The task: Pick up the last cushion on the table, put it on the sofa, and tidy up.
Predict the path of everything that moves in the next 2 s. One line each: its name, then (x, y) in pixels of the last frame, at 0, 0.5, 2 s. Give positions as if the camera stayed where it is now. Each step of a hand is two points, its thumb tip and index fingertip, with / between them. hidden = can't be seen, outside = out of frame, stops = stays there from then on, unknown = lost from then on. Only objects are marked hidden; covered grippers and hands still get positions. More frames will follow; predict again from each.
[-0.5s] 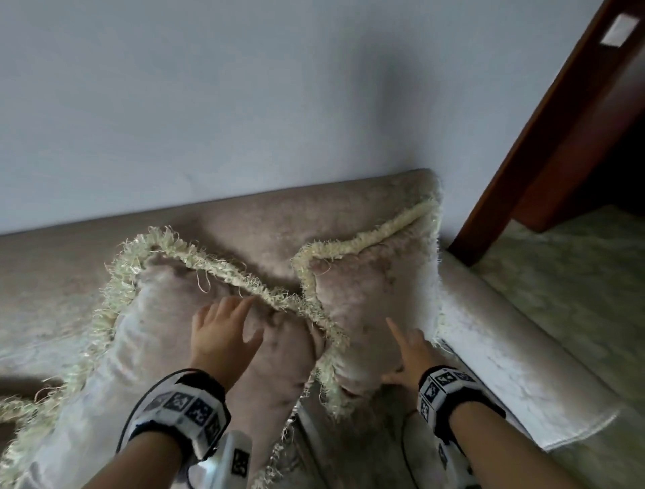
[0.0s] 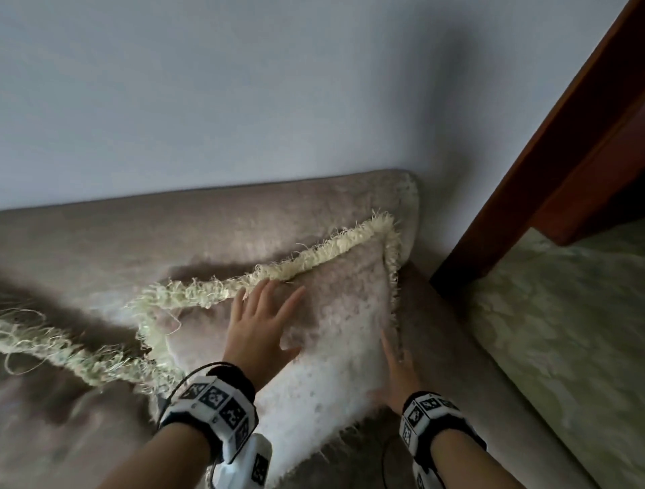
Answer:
beige velvet cushion with cream fringe: (290, 351) (302, 326) (304, 340)
left hand: (303, 360)/(301, 295) (310, 336)/(296, 273) (292, 381)/(256, 306)
right hand: (365, 392)/(384, 326) (362, 344)/(387, 294) (337, 325)/(347, 256)

